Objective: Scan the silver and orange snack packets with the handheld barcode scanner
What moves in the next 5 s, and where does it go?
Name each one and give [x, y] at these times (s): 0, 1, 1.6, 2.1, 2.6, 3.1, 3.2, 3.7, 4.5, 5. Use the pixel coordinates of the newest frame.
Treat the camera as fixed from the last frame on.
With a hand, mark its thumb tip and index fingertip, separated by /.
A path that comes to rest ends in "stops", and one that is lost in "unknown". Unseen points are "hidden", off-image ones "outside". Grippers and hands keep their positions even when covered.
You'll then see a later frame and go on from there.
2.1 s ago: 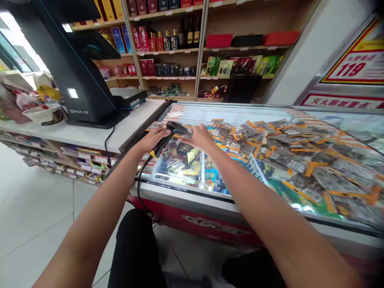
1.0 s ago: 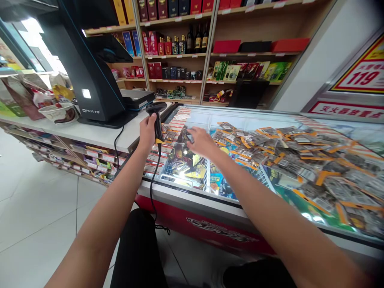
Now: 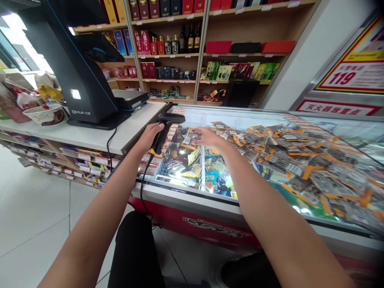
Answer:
black and yellow barcode scanner: [165, 128] [151, 121] [148, 118] [158, 125] [177, 140] [177, 140] [177, 140] [179, 138] [182, 150] [180, 142]
silver and orange snack packet: hidden hidden hidden [180, 139] [193, 143] [193, 144] [194, 142] [196, 140] [199, 142] [199, 142]
left hand: [164, 124]/[164, 134] [150, 113]/[154, 122] [150, 113]/[152, 124] [160, 118]/[161, 129] [178, 135]/[176, 150] [179, 135]/[175, 150] [179, 135]/[175, 150] [179, 144]/[176, 144] [176, 136]/[161, 104] [156, 136]/[156, 131]
right hand: [192, 143]/[191, 130] [208, 135]/[218, 126] [156, 135]/[157, 128] [178, 145]/[179, 134] [189, 145]/[194, 136] [189, 145]/[194, 136] [189, 145]/[194, 136] [200, 151]/[202, 139] [239, 132]/[237, 120] [169, 148]/[186, 148]

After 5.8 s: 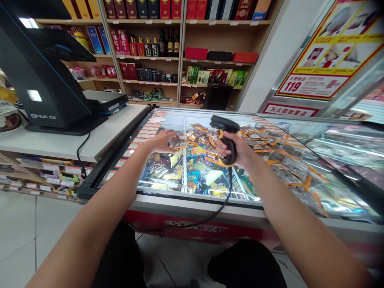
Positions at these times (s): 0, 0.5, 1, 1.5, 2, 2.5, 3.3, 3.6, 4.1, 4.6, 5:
black and yellow barcode scanner: [226, 136] [217, 150] [226, 144] [228, 141] [225, 147] [225, 150] [225, 148] [230, 143] [224, 150] [225, 146] [234, 140]
silver and orange snack packet: [176, 142] [178, 144] [173, 140] [151, 137] [151, 137] [151, 137] [151, 137] hidden hidden hidden hidden
silver and orange snack packet: hidden hidden [194, 138] [197, 137] [190, 145] [191, 149] [177, 145] [168, 144] [154, 141] [154, 141] hidden
silver and orange snack packet: hidden hidden hidden hidden hidden hidden hidden [196, 139] [192, 141] [192, 144] [163, 139]
left hand: [177, 151]/[178, 136] [181, 152]/[182, 138] [171, 150]/[173, 135] [193, 143]/[194, 131] [182, 150]/[183, 144] [179, 152]/[187, 151] [175, 152]/[176, 145] [174, 148]/[176, 136] [190, 156]/[187, 146] [192, 152]/[194, 140] [175, 143]/[170, 138]
right hand: [221, 131]/[218, 135] [210, 144]/[213, 153] [219, 134]/[219, 144] [222, 132]/[224, 141] [216, 139]/[219, 147] [215, 144]/[221, 153] [216, 141]/[222, 150] [222, 135]/[224, 142] [213, 141]/[217, 151] [217, 137]/[219, 146] [228, 130]/[226, 136]

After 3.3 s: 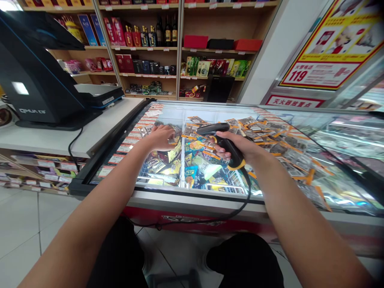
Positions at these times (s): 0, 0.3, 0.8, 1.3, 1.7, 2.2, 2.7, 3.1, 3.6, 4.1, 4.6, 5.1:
black and yellow barcode scanner: [223, 141] [228, 135] [221, 142] [222, 139] [233, 131] [232, 131] [230, 131] [231, 132] [226, 138] [223, 142] [228, 134] [230, 134]
silver and orange snack packet: [173, 139] [164, 138] [149, 135] [149, 135] hidden hidden hidden hidden hidden hidden hidden hidden
silver and orange snack packet: hidden [193, 132] [189, 134] [189, 138] [159, 133] [154, 134] [154, 134] [154, 134] hidden hidden hidden hidden
silver and orange snack packet: hidden hidden hidden hidden hidden [210, 134] [210, 134] [209, 131] [181, 125] [178, 127] [149, 126] [152, 137]
left hand: [172, 147]/[174, 139] [171, 142]/[173, 130] [187, 150]/[185, 140] [189, 146]/[192, 134] [172, 137]/[167, 132] [208, 142]/[204, 133] [202, 129]/[205, 131] [206, 125]/[205, 129] [173, 119]/[174, 116] [173, 117]/[175, 116] [156, 120]/[158, 119] [198, 139]/[196, 129]
right hand: [214, 134]/[220, 143] [221, 127]/[223, 134] [211, 134]/[215, 144] [215, 130]/[217, 139] [227, 122]/[225, 129] [225, 122]/[225, 129] [224, 123]/[224, 130] [225, 123]/[225, 130] [219, 130]/[221, 138] [214, 136]/[218, 145] [222, 126]/[224, 134] [223, 124]/[226, 134]

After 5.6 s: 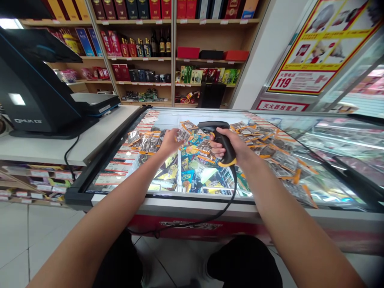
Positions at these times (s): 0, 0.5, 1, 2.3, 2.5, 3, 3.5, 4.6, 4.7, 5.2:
black and yellow barcode scanner: [220, 138] [228, 133] [225, 135] [228, 133] [229, 133] [219, 141] [222, 138] [218, 144] stops
silver and orange snack packet: [184, 134] [170, 138] [150, 147] stops
silver and orange snack packet: hidden [200, 140] [194, 143] [167, 139] [167, 139] hidden hidden hidden hidden hidden
silver and orange snack packet: hidden hidden [209, 151] [209, 151] [205, 150] [189, 139] [183, 134] [159, 140] stops
left hand: [184, 141]/[180, 132] [177, 137]/[175, 128] [196, 145]/[192, 137] [205, 151]/[207, 141] [209, 160]/[207, 156] [191, 146]/[188, 136] [185, 142]/[179, 129] [198, 149]/[189, 142] [198, 148]/[187, 145] [197, 150]/[197, 145]
right hand: [215, 130]/[214, 138] [222, 125]/[222, 132] [219, 127]/[220, 133] [223, 124]/[223, 130] [223, 124]/[223, 131] [211, 133]/[216, 142] [215, 130]/[218, 138] unknown

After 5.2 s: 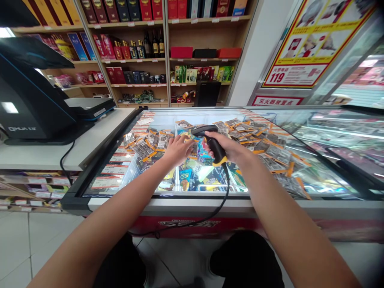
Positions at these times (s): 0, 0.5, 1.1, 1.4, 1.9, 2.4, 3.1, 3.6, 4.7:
black and yellow barcode scanner: [211, 141] [222, 130] [221, 131] [213, 139] [215, 136] [231, 118] [217, 138] hidden [223, 133]
silver and orange snack packet: [190, 148] [169, 134] [157, 138] [157, 138] [157, 138] [157, 138] [157, 138] [157, 138] hidden
silver and orange snack packet: hidden [188, 133] [185, 134] [189, 142] [186, 143] [171, 139] [171, 139] [171, 139] hidden
silver and orange snack packet: hidden hidden hidden hidden hidden [202, 131] [197, 144] [186, 143] [177, 141]
left hand: [192, 148]/[193, 143] [179, 139]/[179, 137] [191, 147]/[186, 149] [192, 164]/[187, 164] [193, 163]/[186, 163] [199, 146]/[195, 142] [211, 170]/[198, 157] [207, 164]/[190, 161] [209, 159]/[203, 153]
right hand: [205, 132]/[206, 140] [219, 122]/[219, 128] [216, 123]/[216, 129] [204, 132]/[209, 139] [209, 128]/[212, 136] [228, 111]/[227, 117] [209, 130]/[213, 138] unknown

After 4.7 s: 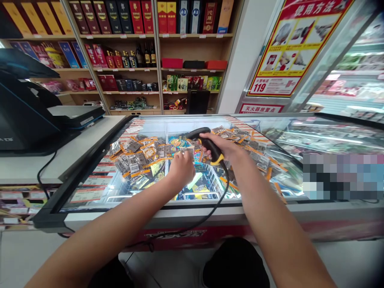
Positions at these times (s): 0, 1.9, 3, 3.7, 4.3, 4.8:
black and yellow barcode scanner: [206, 142] [211, 134] [206, 145] [219, 132] [214, 136] [207, 149]
silver and orange snack packet: [187, 152] [150, 153] hidden hidden hidden hidden
silver and orange snack packet: hidden [173, 146] [177, 152] [158, 148] hidden hidden
silver and orange snack packet: hidden hidden hidden [208, 156] [185, 153] [180, 152]
left hand: [194, 166]/[189, 160] [187, 160]/[182, 155] [184, 156]/[185, 148] [200, 168]/[202, 158] [187, 157]/[185, 149] [182, 155]/[181, 148]
right hand: [199, 135]/[202, 141] [210, 125]/[206, 132] [197, 138]/[202, 146] [216, 124]/[214, 130] [209, 129]/[210, 136] [198, 144]/[203, 151]

